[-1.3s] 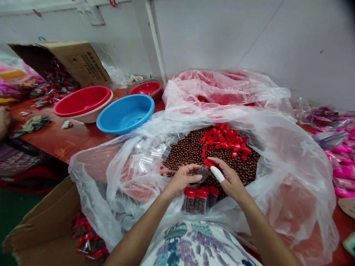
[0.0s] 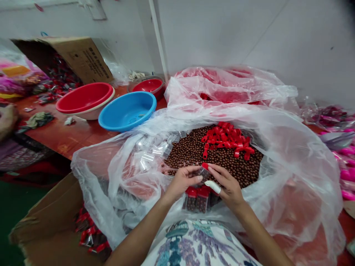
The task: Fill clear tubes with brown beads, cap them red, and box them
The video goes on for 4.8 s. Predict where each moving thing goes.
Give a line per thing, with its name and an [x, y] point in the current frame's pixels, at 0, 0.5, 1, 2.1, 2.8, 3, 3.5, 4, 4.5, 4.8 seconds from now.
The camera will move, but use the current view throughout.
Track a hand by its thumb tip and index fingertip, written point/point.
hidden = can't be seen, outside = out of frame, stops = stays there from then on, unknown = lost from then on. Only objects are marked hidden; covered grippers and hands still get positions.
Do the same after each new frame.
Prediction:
clear plastic tube: [202, 174] [202, 175] [202, 176] [198, 181] [196, 184] [195, 189] hidden hidden hidden hidden
red plastic cap: [206, 167] [206, 168] [206, 170] [201, 171] [197, 175] [197, 179] hidden hidden hidden hidden
clear plastic tube: hidden hidden hidden hidden hidden hidden hidden [191, 163] [188, 164] [198, 167]
left hand: [203, 179]/[204, 168] [202, 179]/[203, 168] [201, 178]/[204, 167] [192, 163]/[203, 163] [195, 167]/[202, 163] [194, 169]/[202, 169] [172, 158]/[176, 146] [183, 178]/[183, 163] [190, 164]/[189, 160] [200, 167]/[201, 164]
right hand: [212, 182]/[208, 169] [207, 187]/[210, 168] [218, 181]/[211, 173] [202, 186]/[202, 166] [197, 191]/[196, 170] [197, 198]/[196, 177] [201, 163]/[197, 157] [193, 161]/[190, 156] [211, 160]/[206, 156] [216, 162]/[217, 160]

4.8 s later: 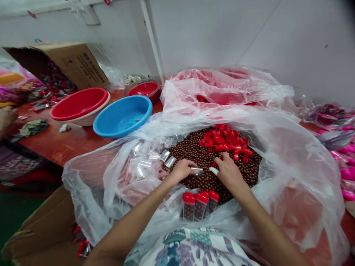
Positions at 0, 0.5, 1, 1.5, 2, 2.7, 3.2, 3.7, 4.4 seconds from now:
clear plastic tube: [196, 171] [210, 169] [212, 167] [206, 172] [203, 176] [197, 184] [196, 188] [193, 191] hidden
red plastic cap: hidden [227, 161] [231, 166] [212, 167] [209, 171] [204, 175] [199, 177] [195, 180] hidden
left hand: [198, 172]/[199, 169] [212, 173]/[211, 169] [212, 172]/[212, 166] [208, 178]/[208, 167] [205, 183]/[207, 171] [200, 183]/[201, 167] [192, 172]/[200, 166] [192, 174]/[201, 169] [180, 171]/[179, 164]
right hand: [215, 166]/[216, 164] [232, 166]/[228, 159] [234, 172]/[230, 163] [219, 174]/[213, 164] [217, 179]/[210, 169] [210, 176]/[209, 167] [197, 195]/[197, 172] [194, 195]/[195, 179] [217, 153]/[211, 151]

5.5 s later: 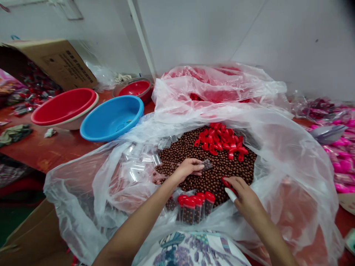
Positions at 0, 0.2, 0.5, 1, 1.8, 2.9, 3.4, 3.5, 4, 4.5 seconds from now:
clear plastic tube: [206, 165] [203, 166] [197, 172] [197, 182] [197, 181] [198, 186] [197, 187] [196, 188] [192, 197] [190, 196]
red plastic cap: [226, 183] [225, 178] [217, 167] [203, 166] [202, 174] [203, 178] [202, 179] [201, 180] [196, 186] [193, 183]
left hand: [206, 168]/[205, 166] [202, 169]/[202, 166] [198, 176]/[199, 168] [196, 186]/[199, 177] [198, 186]/[200, 173] [199, 190]/[201, 176] [199, 192]/[202, 178] [199, 192]/[201, 178] [193, 180]/[201, 183] [184, 174]/[196, 171]
right hand: [232, 190]/[223, 179] [229, 185]/[225, 172] [220, 173]/[217, 161] [208, 172]/[204, 155] [209, 183]/[201, 172] [210, 186]/[202, 174] [210, 190]/[204, 179] [209, 191]/[202, 180] [199, 199]/[195, 182] [191, 204]/[194, 179]

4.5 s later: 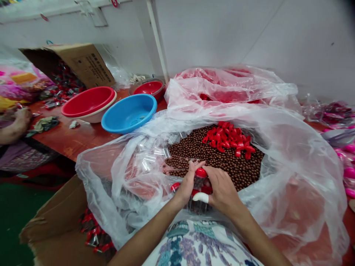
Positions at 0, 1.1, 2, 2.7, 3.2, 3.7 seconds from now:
bunch of red-capped bead tubes: [199, 205] [199, 205] [195, 208] [172, 183] outside outside
large translucent plastic bag of brown beads: [211, 175] [211, 175] [211, 175] [211, 175] [211, 175] [179, 179]
left hand: [193, 164]/[204, 163] [174, 187]/[173, 196] [198, 229]/[191, 189] [178, 195]/[172, 159] outside/[48, 252] [87, 233]/[88, 225]
right hand: [199, 191]/[202, 169] [227, 196]/[224, 192] [201, 223]/[208, 183] [181, 198]/[190, 152] outside/[47, 233] [201, 200]/[187, 198]

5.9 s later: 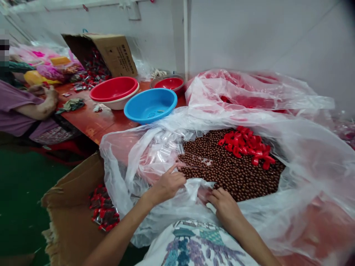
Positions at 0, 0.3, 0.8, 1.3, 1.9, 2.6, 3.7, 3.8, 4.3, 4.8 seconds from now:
clear plastic tube: hidden hidden hidden hidden hidden hidden hidden hidden [185, 167] [200, 164]
large translucent plastic bag of brown beads: [229, 179] [230, 181] [230, 181] [230, 178] [234, 175] [230, 175] [230, 179] [230, 176] [225, 170] [225, 170]
left hand: [181, 182]/[185, 185] [189, 167]/[191, 166] [199, 187]/[204, 171] [184, 170]/[192, 165] [192, 173]/[200, 170] [196, 201]/[204, 197] [183, 186]/[189, 184] [175, 175]/[184, 173] [185, 171]/[187, 165] [203, 170]/[202, 162]
right hand: [216, 203]/[206, 199] [233, 188]/[218, 182] [235, 196]/[216, 178] [221, 198]/[209, 187] [231, 191]/[225, 189] [222, 208]/[211, 205] [226, 221]/[213, 223] [227, 217]/[214, 218] [233, 167]/[225, 164] [237, 153]/[235, 147]

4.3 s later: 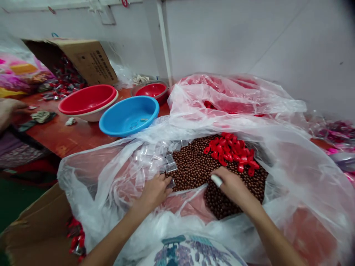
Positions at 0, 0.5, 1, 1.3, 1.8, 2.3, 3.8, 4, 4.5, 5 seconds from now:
clear plastic tube: [170, 183] [186, 178] [192, 178] [197, 179] [204, 182] [204, 186] [198, 201] [197, 201] [197, 202] [200, 205]
red plastic cap: hidden [223, 160] [218, 174] [213, 176] [217, 171] [206, 173] [195, 186] [199, 188] [198, 191] [201, 197]
left hand: [170, 189]/[172, 180] [189, 185]/[188, 175] [197, 185]/[194, 175] [199, 186]/[197, 176] [205, 189]/[206, 177] [205, 192]/[207, 181] [193, 175]/[207, 188] [198, 179]/[202, 188] [196, 182]/[202, 186] [192, 190]/[202, 192]
right hand: [219, 181]/[211, 177] [223, 162]/[221, 155] [219, 176]/[217, 170] [214, 179]/[212, 172] [218, 179]/[217, 167] [213, 184]/[209, 171] [198, 210]/[199, 189] [197, 210]/[199, 191] [195, 213]/[203, 187] [204, 205]/[201, 194]

